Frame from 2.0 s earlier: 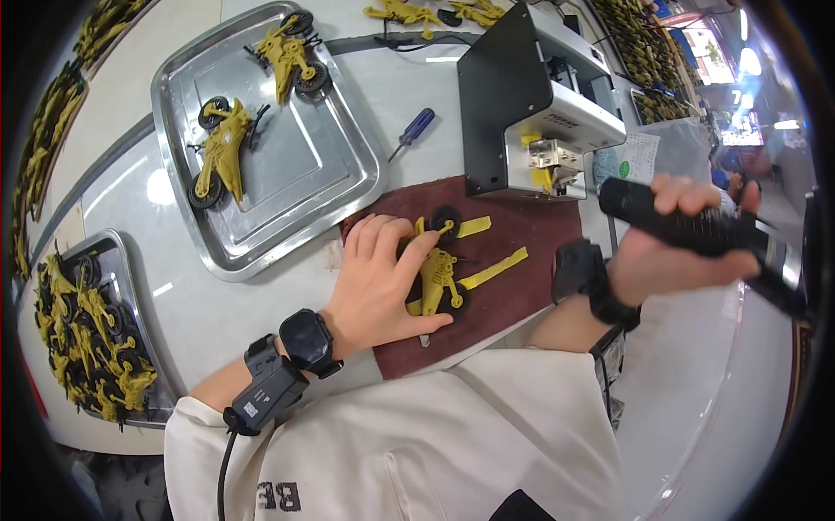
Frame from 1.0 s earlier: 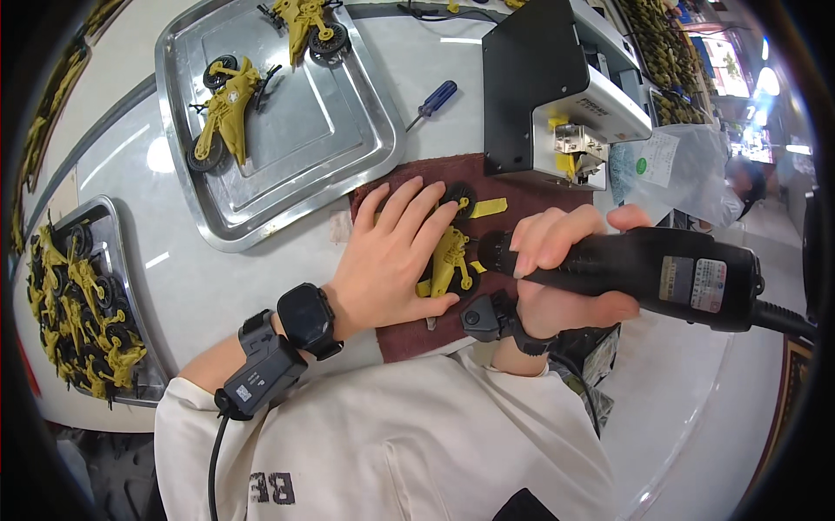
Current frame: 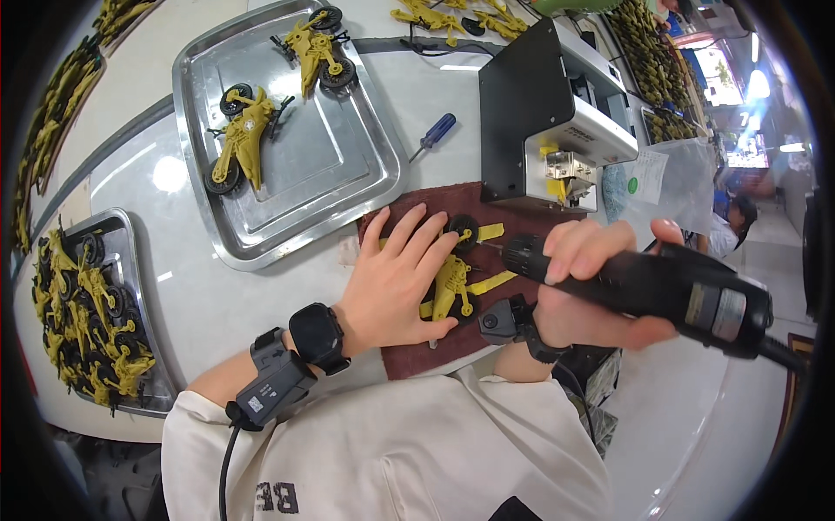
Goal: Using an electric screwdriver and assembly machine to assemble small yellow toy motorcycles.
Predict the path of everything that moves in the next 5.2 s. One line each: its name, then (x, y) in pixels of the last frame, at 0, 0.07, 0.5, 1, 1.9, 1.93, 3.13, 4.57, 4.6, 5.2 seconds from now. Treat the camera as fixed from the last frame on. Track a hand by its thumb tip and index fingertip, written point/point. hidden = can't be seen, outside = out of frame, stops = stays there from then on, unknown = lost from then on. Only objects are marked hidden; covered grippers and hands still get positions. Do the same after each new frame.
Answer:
black electric screwdriver: (642, 284) (639, 270) (612, 221) (700, 237) (645, 318) (643, 320) (628, 312) (606, 338) (606, 336) (674, 291)
left hand: (448, 316)/(456, 237) (447, 316)/(455, 238) (448, 319)/(456, 239) (448, 316)/(455, 237) (451, 301)/(459, 252) (451, 300)/(458, 258) (445, 291)/(458, 278) (443, 312)/(464, 242) stops
right hand: (672, 370)/(672, 211) (673, 352)/(661, 201) (638, 264)/(592, 168) (743, 267)/(720, 190) (692, 383)/(697, 259) (690, 385)/(696, 259) (684, 369)/(677, 258) (602, 409)/(623, 282) (598, 409)/(621, 284) (715, 356)/(710, 239)

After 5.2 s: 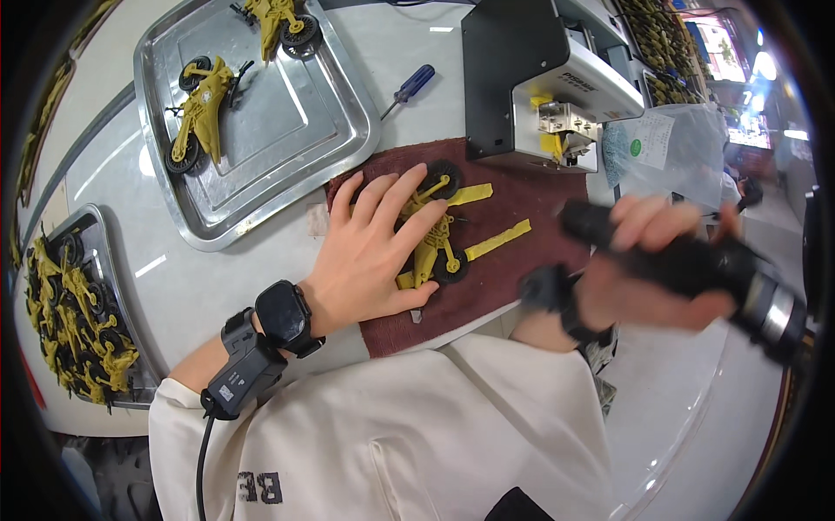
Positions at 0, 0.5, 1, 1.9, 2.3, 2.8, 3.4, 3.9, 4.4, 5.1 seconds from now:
black electric screwdriver: (685, 267) (626, 358) (557, 355) (617, 226) (617, 226) (615, 221) (615, 227) (624, 227) (617, 226) (688, 235)
yellow toy motorcycle: (432, 234) (427, 232) (426, 233) (423, 217) (424, 253) (426, 271) (98, 316) (71, 317) hidden hidden
yellow toy motorcycle: (202, 111) (202, 111) (202, 111) (202, 111) (202, 111) (202, 111) (202, 111) (208, 78) (390, 224) (434, 243)
left hand: (426, 285)/(443, 208) (422, 277)/(435, 191) (418, 273)/(432, 185) (418, 259)/(420, 168) (421, 296)/(419, 198) (411, 320)/(430, 256) (115, 346)/(69, 306) (237, 106)/(212, 73) (392, 245)/(384, 145) (393, 271)/(449, 201)
right hand: (728, 350)/(728, 209) (640, 438)/(685, 271) (530, 428)/(525, 261) (626, 238)/(625, 157) (657, 248)/(643, 170) (664, 242)/(643, 171) (658, 245)/(641, 177) (647, 230)/(637, 179) (647, 239)/(636, 180) (731, 301)/(730, 191)

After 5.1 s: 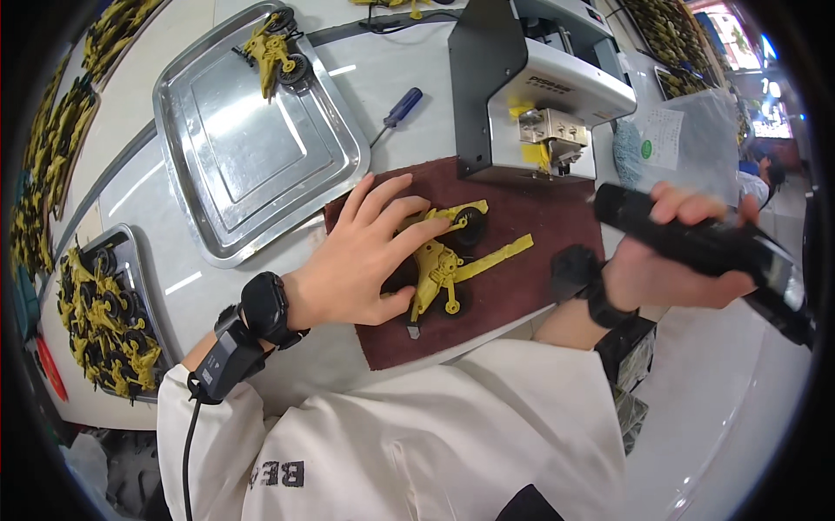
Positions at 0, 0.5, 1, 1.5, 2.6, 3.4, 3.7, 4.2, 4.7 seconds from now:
black electric screwdriver: (698, 244) (686, 232) (638, 217) (630, 177) stops
yellow toy motorcycle: (436, 260) (438, 262) (436, 260) (436, 261) (437, 260) (429, 258) (426, 256) (417, 247) (427, 258)
left hand: (396, 287)/(447, 219) (438, 305)/(447, 211) (433, 298)/(442, 205) (433, 295)/(443, 201) (434, 297)/(438, 195) (427, 262)/(423, 208) (426, 251)/(434, 187) (402, 221)/(410, 174) (422, 258)/(414, 202)
right hand: (749, 318)/(745, 189) (746, 279)/(725, 168) (664, 223)/(671, 192) (468, 221)/(470, 200) (468, 204)/(474, 188) (590, 236)/(582, 227) (584, 234)/(576, 226) (571, 233)/(564, 225) (558, 229)/(551, 221)

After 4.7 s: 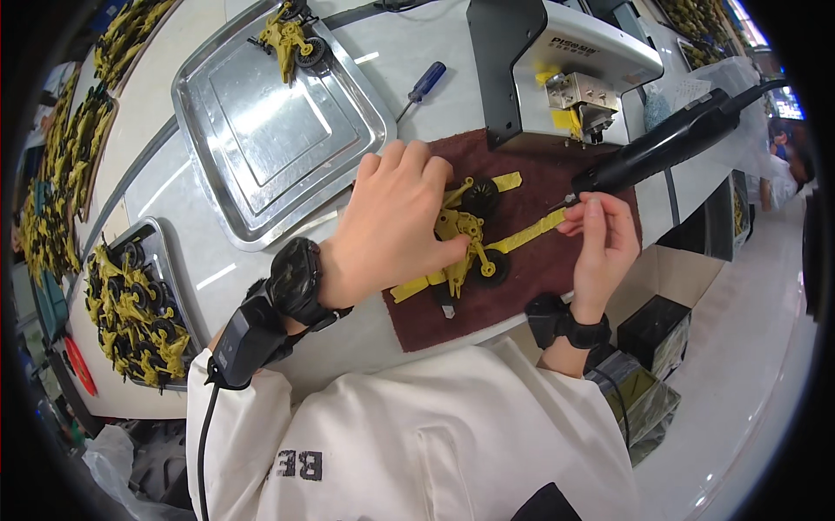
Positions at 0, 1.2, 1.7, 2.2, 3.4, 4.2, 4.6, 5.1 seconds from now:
black electric screwdriver: (659, 146) (659, 146) (659, 146) (659, 146) (689, 231) (723, 248) (730, 105) (662, 232)
yellow toy motorcycle: (458, 237) (449, 220) (444, 247) (250, 144) (247, 171) stops
yellow toy motorcycle: (290, 39) (290, 39) (290, 39) (290, 39) (260, 89) (458, 233) (461, 241) (463, 240)
left hand: (452, 236)/(441, 178) (397, 255)/(398, 201) (408, 243)/(422, 192) (235, 118)/(202, 78) (232, 101)/(243, 53) (464, 276)/(461, 195) (463, 286)/(460, 189) (466, 287)/(458, 190)
right hand: (591, 202)/(584, 194) (454, 253)/(496, 185) (438, 254)/(453, 208) (333, 169)/(349, 55) (689, 210)/(712, 185) (759, 325)/(758, 191) unknown

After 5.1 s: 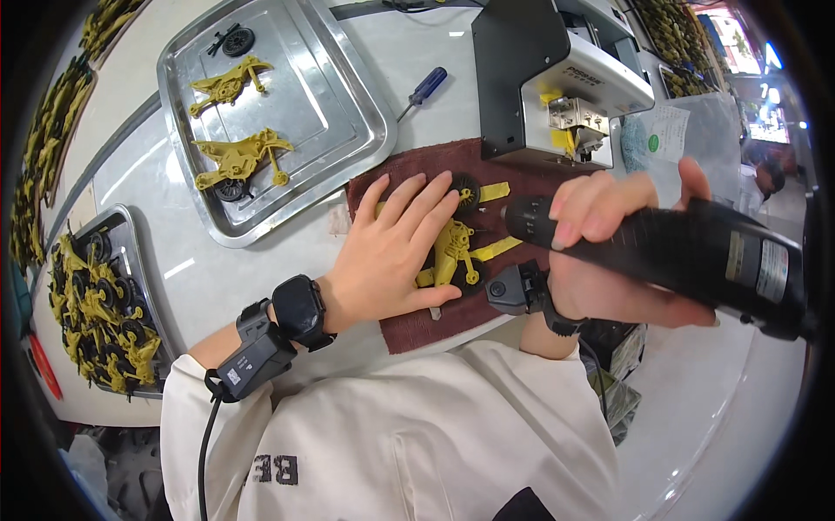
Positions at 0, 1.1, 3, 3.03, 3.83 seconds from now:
black electric screwdriver: (659, 247) (713, 208) (621, 322) (617, 320) (717, 253)
right hand: (707, 351)/(697, 140) (768, 327)/(766, 159) (654, 428)/(674, 248) (653, 422)/(668, 240) (744, 359)/(764, 192)

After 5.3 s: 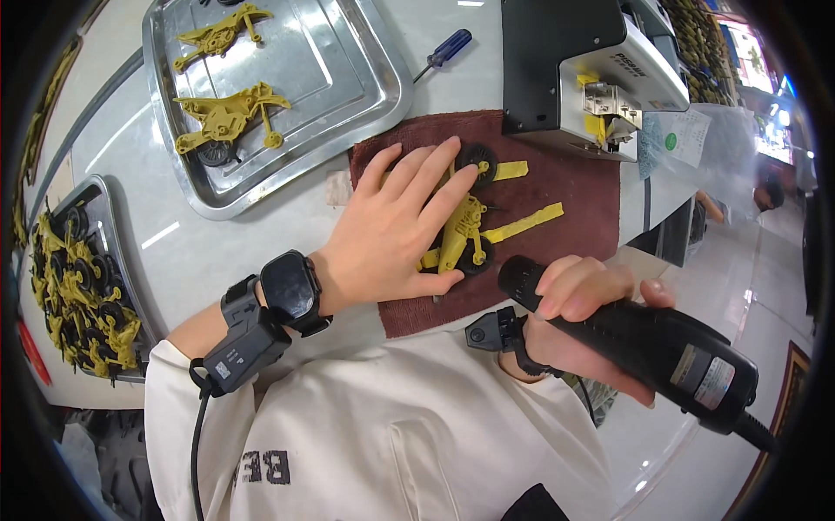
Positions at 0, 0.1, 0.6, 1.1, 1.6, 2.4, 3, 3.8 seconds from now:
black electric screwdriver: (633, 336) (631, 352) (737, 194) (610, 400) (621, 408) (674, 240) (675, 223) (677, 223)
yellow toy motorcycle: (462, 223) (461, 223) (464, 227) (461, 227) (476, 235) (49, 251) hidden hidden
left hand: (453, 272)/(473, 170) (452, 272)/(472, 170) (455, 286)/(473, 174) (443, 277)/(475, 171) (457, 285)/(494, 179) unknown
right hand: (644, 419)/(671, 278) (627, 428)/(659, 285) (776, 290)/(758, 130) (597, 431)/(615, 340) (604, 402)/(617, 376) (679, 235)/(684, 196) (682, 210)/(678, 185) (675, 209)/(681, 184)

